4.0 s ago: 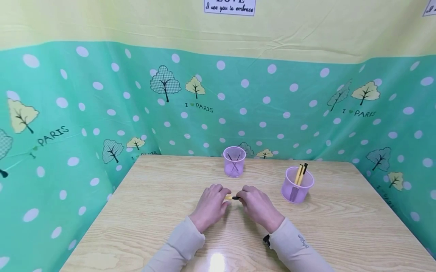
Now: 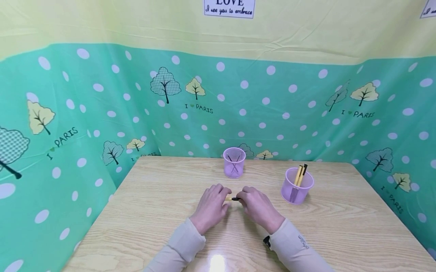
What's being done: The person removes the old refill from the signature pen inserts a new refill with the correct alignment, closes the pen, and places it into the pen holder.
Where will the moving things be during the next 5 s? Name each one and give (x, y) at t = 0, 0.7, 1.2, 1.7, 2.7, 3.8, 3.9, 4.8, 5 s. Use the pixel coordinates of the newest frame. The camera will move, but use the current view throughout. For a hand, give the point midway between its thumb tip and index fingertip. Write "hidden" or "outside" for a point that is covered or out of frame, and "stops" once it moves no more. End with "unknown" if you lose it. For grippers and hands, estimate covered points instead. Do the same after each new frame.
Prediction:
yellow pen barrel: (228, 199) (228, 199) (228, 199) (227, 197) (223, 196) (220, 195) (219, 195) stops
left hand: (227, 200) (224, 201) (224, 200) (223, 199) (220, 198) (216, 196) (216, 196) (213, 196) (212, 196)

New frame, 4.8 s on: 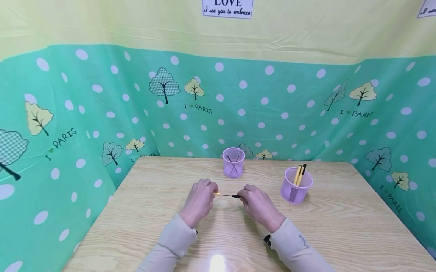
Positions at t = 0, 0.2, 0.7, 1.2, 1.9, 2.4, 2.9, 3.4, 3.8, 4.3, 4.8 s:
yellow pen barrel: (217, 193) (216, 193) (214, 193) (213, 193) (212, 200) (213, 204) (214, 207) stops
left hand: (212, 196) (211, 196) (210, 195) (209, 196) (208, 203) (209, 207) (208, 209) (208, 211) (209, 211) (210, 211) (213, 204)

